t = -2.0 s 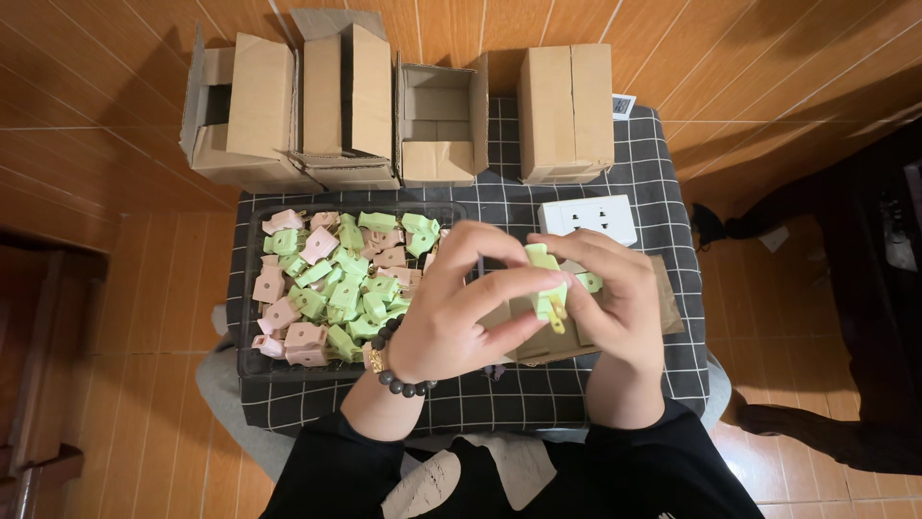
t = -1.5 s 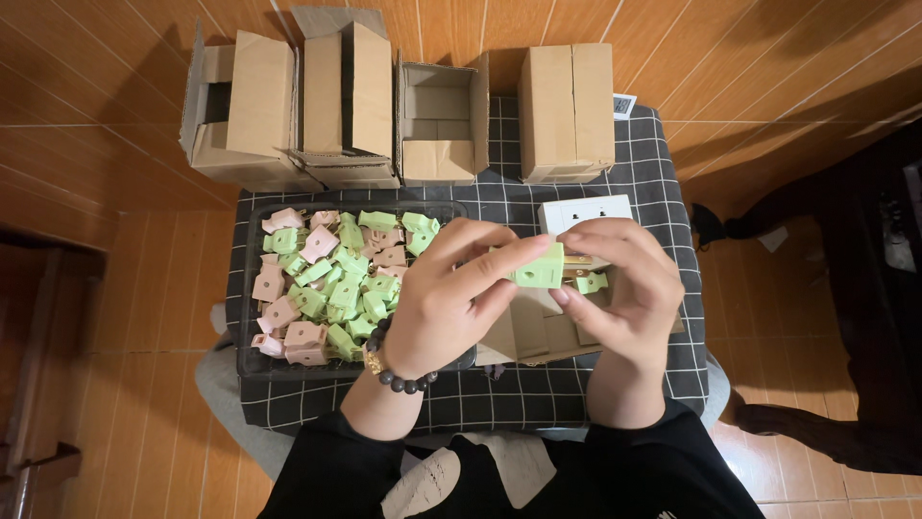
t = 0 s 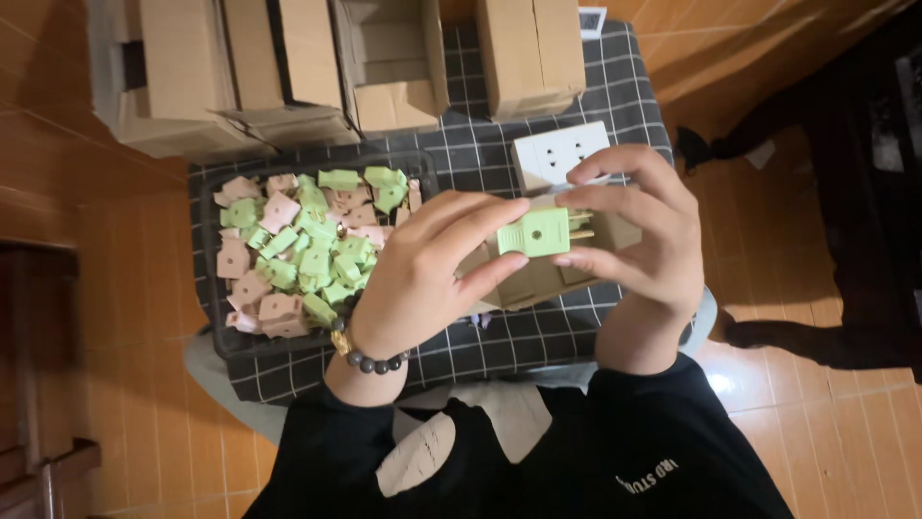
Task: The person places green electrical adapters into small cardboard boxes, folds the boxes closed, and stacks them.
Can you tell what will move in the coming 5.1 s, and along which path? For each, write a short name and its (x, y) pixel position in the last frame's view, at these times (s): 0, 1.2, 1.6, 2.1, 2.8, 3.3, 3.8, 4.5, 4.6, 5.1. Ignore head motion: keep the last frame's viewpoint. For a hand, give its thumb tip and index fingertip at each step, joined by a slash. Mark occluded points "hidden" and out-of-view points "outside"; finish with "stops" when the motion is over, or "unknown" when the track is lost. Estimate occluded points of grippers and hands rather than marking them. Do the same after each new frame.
green plug adapter: (536, 234) (548, 149) hidden hidden (570, 139) hidden hidden (584, 148) (571, 151) (558, 156)
left hand: (524, 261)/(521, 204) (546, 164)/(540, 149) (558, 134)/(553, 135) (555, 146)/(553, 157) (570, 138)/(591, 136) (612, 124)/(596, 135) (609, 148)/(608, 155) (581, 159)/(590, 139) (569, 154)/(589, 148) (535, 138)/(539, 146)
right hand: (556, 258)/(561, 199) (610, 151)/(606, 159) (579, 176)/(594, 107) (576, 194)/(575, 123) (576, 190)/(577, 126) (574, 192)/(582, 127) (569, 188)/(579, 128) (571, 193)/(577, 131) (571, 194)/(577, 132) (573, 185)/(573, 128)

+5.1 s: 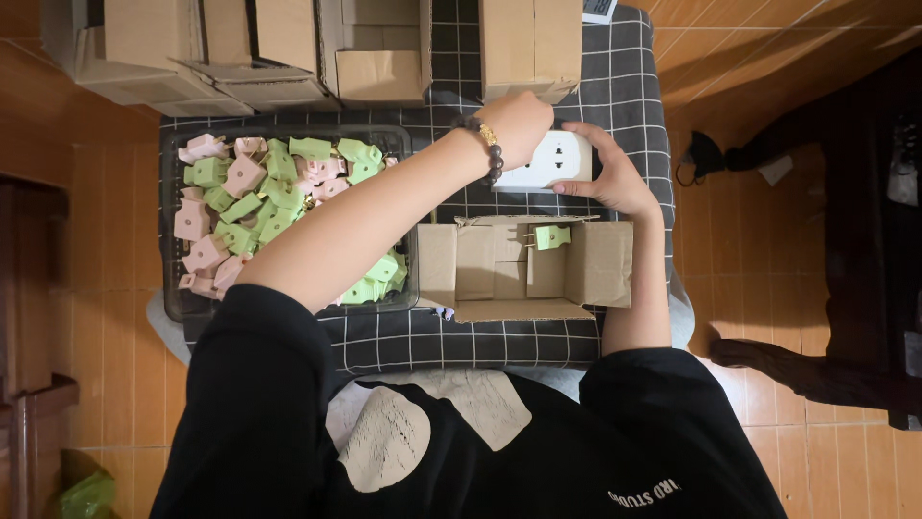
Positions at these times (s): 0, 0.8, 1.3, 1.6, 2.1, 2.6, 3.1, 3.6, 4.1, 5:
green plug adapter: (546, 154) (531, 157) (596, 181) (560, 270) (563, 255) (558, 255) stops
green plug adapter: (354, 150) (354, 150) (354, 150) (354, 150) (354, 150) (354, 150) (354, 150) (368, 165) (430, 253) (471, 244)
left hand: (521, 132)/(526, 141) (527, 166)/(532, 137) (589, 219)/(596, 187) (541, 282)/(547, 253) (532, 254)/(540, 254) (557, 275)/(536, 240) (324, 162)/(325, 156) (353, 164)/(355, 144) (401, 258)/(399, 230) (421, 282)/(417, 200)
right hand: (555, 188)/(564, 127) (551, 183)/(561, 123) (573, 172)/(564, 131) (552, 185)/(563, 128) (553, 185)/(565, 128) (556, 188)/(565, 129) (558, 197)/(564, 132) (597, 183)/(601, 145) (439, 303)/(461, 226) (479, 280)/(488, 217)

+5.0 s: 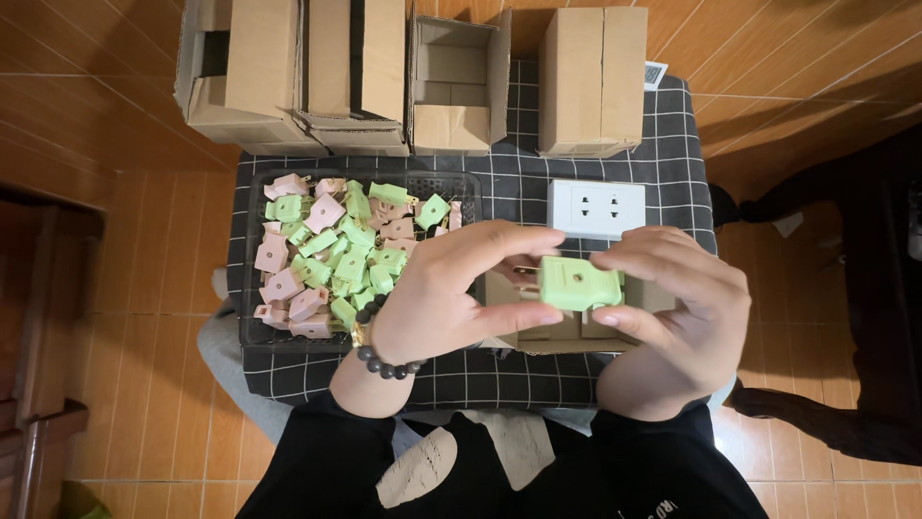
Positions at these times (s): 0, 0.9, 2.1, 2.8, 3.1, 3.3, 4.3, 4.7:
green plug adapter: (579, 284) (578, 285) (578, 270) (559, 270) (563, 271) (572, 266) (577, 284) (573, 293)
left hand: (551, 317)/(556, 245) (551, 293)/(577, 237) (548, 285)/(559, 259) (572, 298)/(565, 245) (566, 293)/(575, 235) (560, 288)/(569, 235) (551, 323)/(549, 263) (574, 313)/(576, 267)
right hand: (593, 318)/(599, 261) (595, 320)/(608, 277) (593, 288)/(615, 255) (602, 280)/(604, 229) (575, 307)/(600, 245) (572, 296)/(599, 241) (594, 316)/(647, 250) (589, 294)/(586, 267)

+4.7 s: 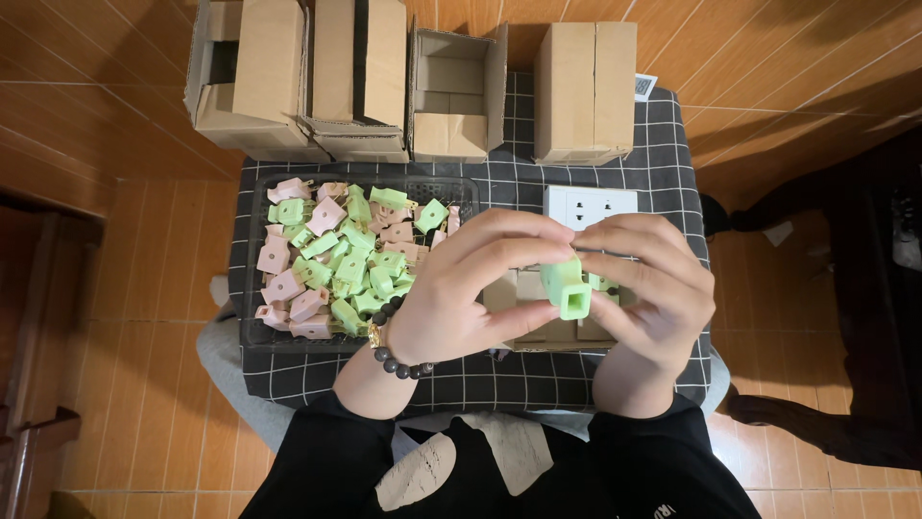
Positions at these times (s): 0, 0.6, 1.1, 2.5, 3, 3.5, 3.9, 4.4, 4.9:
green plug adapter: (566, 285) (560, 278) (562, 271) (557, 273) (564, 270) (567, 268) (572, 282) (553, 279) (539, 278)
left hand: (566, 301)/(568, 256) (567, 305)/(561, 239) (559, 300)/(566, 255) (566, 309)/(535, 236) (553, 307)/(535, 215) (532, 268)/(546, 279) (568, 334)/(561, 261) (557, 283)/(556, 245) (563, 308)/(553, 241)
right hand: (580, 285)/(578, 260) (590, 296)/(602, 258) (592, 293)/(594, 249) (574, 277)/(584, 245) (587, 295)/(599, 259) (586, 288)/(596, 264) (596, 277)/(577, 261) (573, 305)/(600, 245) (574, 288)/(579, 245)

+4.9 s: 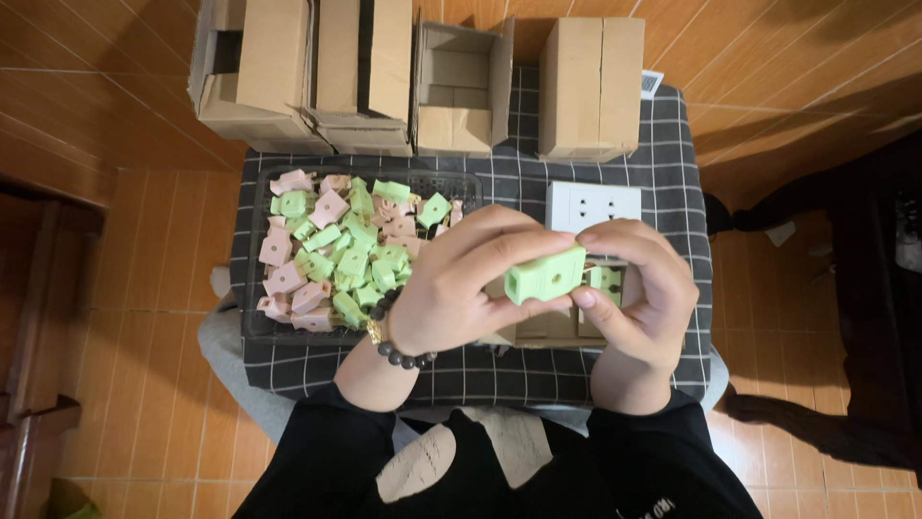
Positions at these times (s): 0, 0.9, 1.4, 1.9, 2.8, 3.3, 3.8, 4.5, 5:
green plug adapter: (546, 275) hidden hidden (599, 176) (610, 179) (615, 180) (575, 179) (575, 191) (617, 153)
white double socket: (595, 209) (587, 194) (586, 191) (584, 194) (577, 189) (576, 191) (576, 194) stops
left hand: (570, 306)/(561, 238) (578, 181)/(576, 181) (589, 176)/(586, 186) (604, 195)/(595, 164) (638, 188)/(622, 192) (620, 195)/(617, 163) (578, 176)/(582, 182) (567, 201)/(575, 180) (623, 186)/(616, 151)
right hand: (580, 286)/(586, 243) (612, 168)/(604, 166) (618, 167)/(601, 167) (612, 172)/(601, 166) (612, 187)/(605, 189) (616, 182)/(606, 182) (618, 176)/(600, 167) (615, 177)/(598, 170) (610, 187)/(601, 179)

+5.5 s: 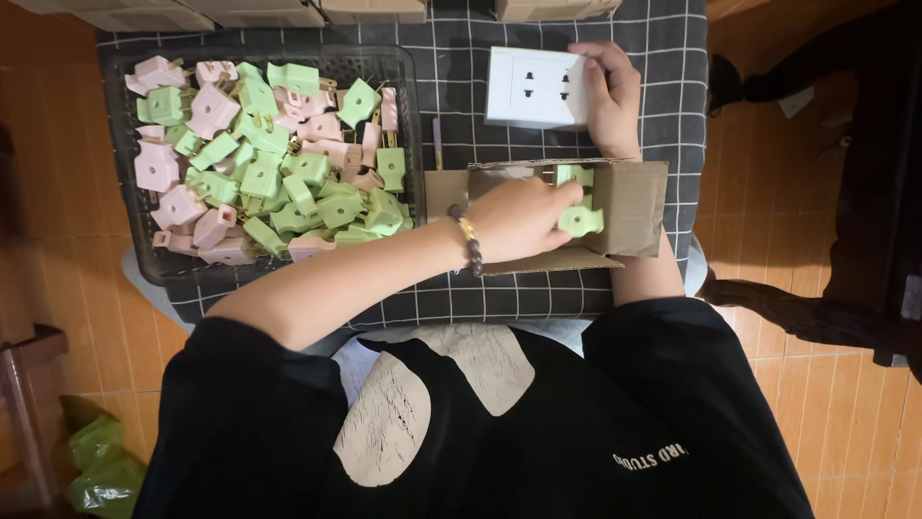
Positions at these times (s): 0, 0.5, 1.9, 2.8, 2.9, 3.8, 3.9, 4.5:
green plug adapter: (579, 221) (582, 225) (567, 249) stops
green plug adapter: (294, 76) (294, 76) (281, 95) (495, 189) (493, 192) (501, 214) (503, 214) (482, 216)
left hand: (568, 234)/(569, 209) (555, 222)/(562, 231) (287, 105)/(293, 96) (451, 210)/(474, 146) (444, 196)/(469, 139) (467, 263)/(458, 184) (472, 255)/(460, 181) (477, 252)/(478, 171)
right hand: (591, 59)/(571, 48) (593, 60)/(571, 51) (802, 67)/(790, 39) (521, 219)/(547, 155) (522, 228)/(549, 164) (546, 255)/(558, 161) (541, 253)/(561, 165) (526, 247)/(540, 176)

